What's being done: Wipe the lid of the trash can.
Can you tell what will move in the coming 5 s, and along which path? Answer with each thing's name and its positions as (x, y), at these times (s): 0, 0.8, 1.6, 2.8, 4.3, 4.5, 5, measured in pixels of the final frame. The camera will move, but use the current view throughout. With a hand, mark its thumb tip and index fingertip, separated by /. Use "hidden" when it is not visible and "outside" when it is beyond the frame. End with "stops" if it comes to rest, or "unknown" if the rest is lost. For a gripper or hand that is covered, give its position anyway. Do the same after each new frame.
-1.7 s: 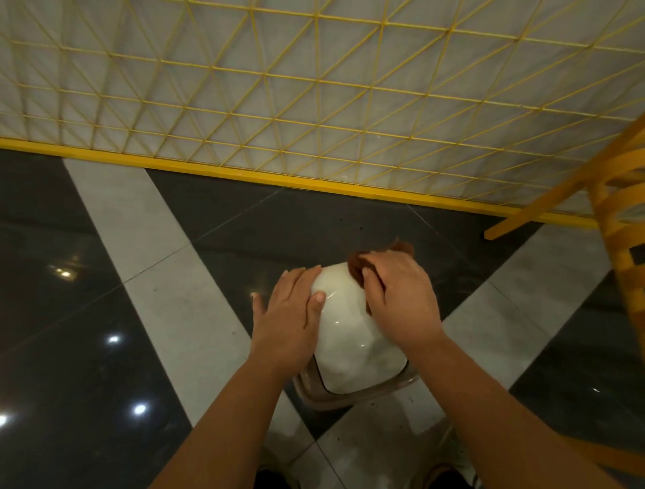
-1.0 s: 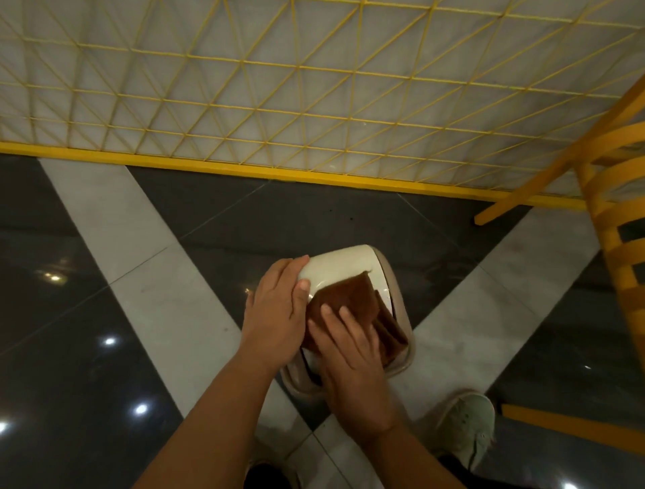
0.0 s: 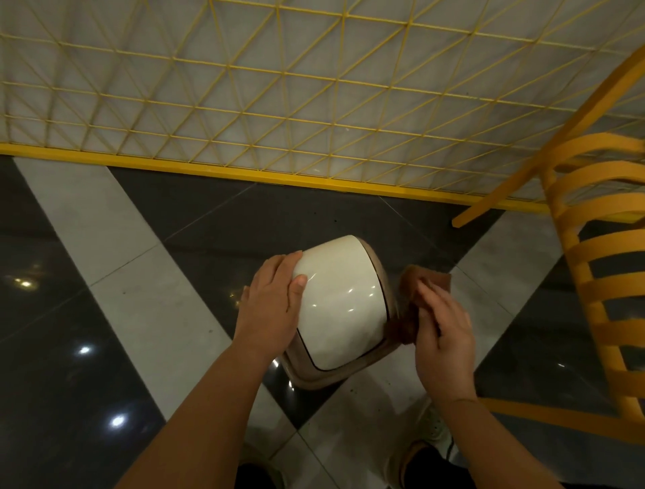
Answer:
brown rag: (415, 300) (390, 327) (393, 362) (381, 260) (386, 304) (341, 257) (402, 301)
beige trash can with white swing lid: (338, 308) (331, 310) (337, 314) (332, 318) (333, 312) (323, 316) (334, 315)
left hand: (302, 274)/(299, 251) (297, 262)/(308, 247) (297, 261)/(309, 251) (294, 354)/(284, 325) (356, 334)/(306, 322) (355, 334)/(301, 324) (347, 339)/(280, 352)
right hand: (426, 311)/(420, 281) (396, 314)/(397, 293) (402, 349)/(396, 329) (379, 250)/(372, 232) (385, 311)/(377, 292) (325, 281)/(310, 269) (395, 269)/(387, 263)

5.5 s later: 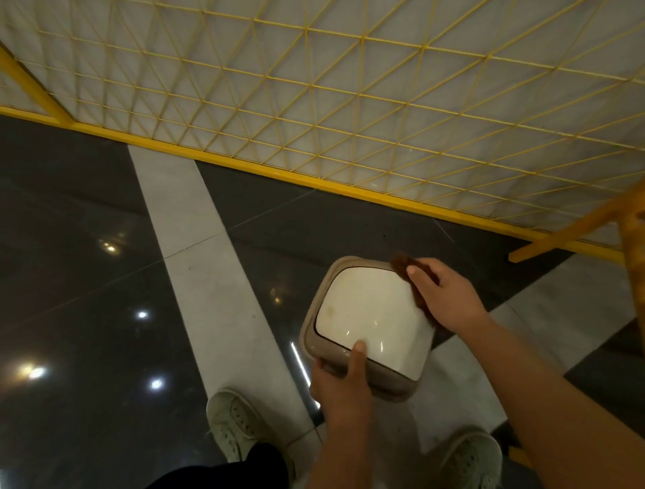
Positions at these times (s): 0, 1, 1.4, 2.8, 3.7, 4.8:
brown rag: (413, 280) (380, 285) (388, 306) (405, 334) (409, 326) (415, 328)
beige trash can with white swing lid: (370, 326) (359, 332) (355, 333) (360, 329) (362, 326) (369, 323)
left hand: (362, 339)/(328, 344) (352, 312)/(307, 290) (328, 314)/(307, 290) (331, 305)/(313, 283) (333, 300)/(314, 279) (335, 296)/(311, 275)
right hand: (409, 266)/(408, 261) (385, 276)/(379, 273) (386, 313)/(377, 297) (418, 322)/(414, 305) (423, 297)/(415, 291) (417, 328)/(410, 312)

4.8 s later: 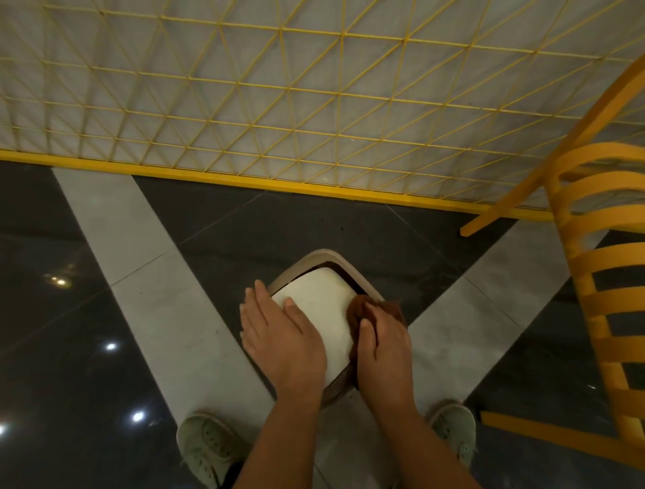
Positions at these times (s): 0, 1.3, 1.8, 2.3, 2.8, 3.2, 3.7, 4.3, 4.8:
brown rag: (369, 319) (344, 293) (402, 305) (399, 346) (426, 313) (354, 288) (356, 264) (335, 265) (341, 260)
beige trash can with white swing lid: (322, 323) (330, 322) (342, 317) (344, 317) (340, 318) (328, 317) (330, 314) (317, 317) (322, 307)
left hand: (283, 301)/(257, 283) (294, 281)/(279, 258) (329, 274)/(290, 252) (328, 273)/(290, 254) (309, 306)/(270, 289) (361, 353)/(279, 328) (343, 347)/(274, 301) (322, 336)/(260, 280) (310, 320)/(270, 248)
right hand: (370, 319)/(364, 303) (338, 310)/(331, 285) (406, 304)/(406, 285) (404, 343)/(394, 339) (431, 287)/(428, 266) (355, 299)/(349, 281) (363, 251)/(357, 247) (333, 276)/(326, 259) (344, 245)/(342, 235)

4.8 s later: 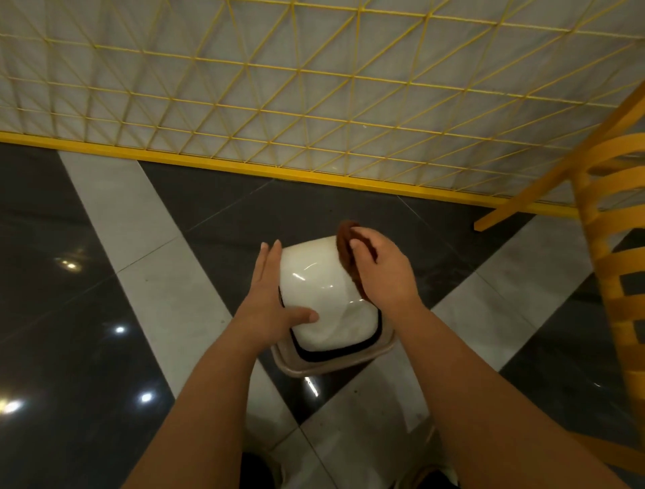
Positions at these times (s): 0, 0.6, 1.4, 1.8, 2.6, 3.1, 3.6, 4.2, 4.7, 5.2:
brown rag: (352, 254) (406, 277) (404, 373) (401, 346) (369, 347) (316, 352) (433, 334) (394, 342) (384, 307) (353, 279)
beige trash can with white swing lid: (331, 302) (350, 282) (348, 279) (348, 283) (362, 280) (364, 280) (360, 279) (358, 291) (358, 291) (362, 276)
left hand: (317, 316)/(277, 240) (333, 289)/(321, 214) (333, 293)/(284, 207) (285, 313)/(289, 308) (303, 314)/(304, 305) (296, 309)/(303, 300) (304, 311)/(303, 304) (414, 349)/(370, 310) (304, 272)/(315, 259) (331, 216)/(349, 223)
right hand: (355, 239)/(353, 228) (415, 245)/(407, 238) (423, 344)/(415, 336) (413, 309)/(411, 299) (382, 339)/(399, 339) (324, 337)/(337, 332) (450, 324)/(451, 322) (424, 310)/(413, 313) (385, 307)/(402, 271) (328, 315)/(324, 279)

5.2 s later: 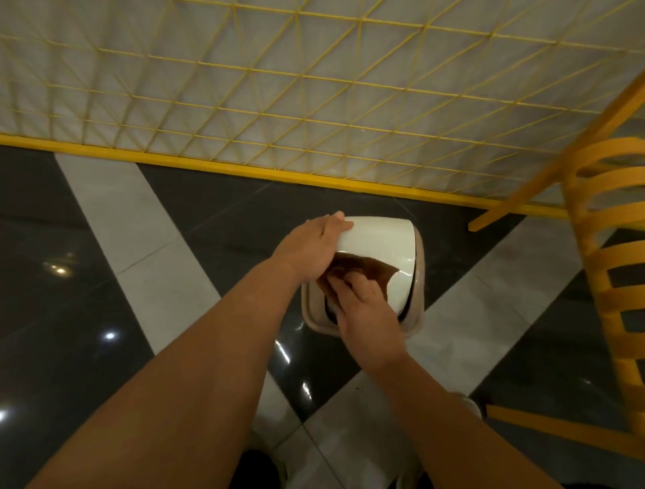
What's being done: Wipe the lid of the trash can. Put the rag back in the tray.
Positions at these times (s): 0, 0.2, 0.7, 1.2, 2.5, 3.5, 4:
brown rag: (358, 275) (361, 308) (411, 316) (424, 323) outside outside outside
left hand: (339, 214)/(354, 222) (339, 218)/(354, 219) (346, 234)/(344, 235) (412, 323)/(405, 295) outside outside outside
right hand: (335, 311)/(330, 276) (354, 341)/(336, 313) (409, 295)/(407, 272) (451, 291)/(466, 257) outside outside outside

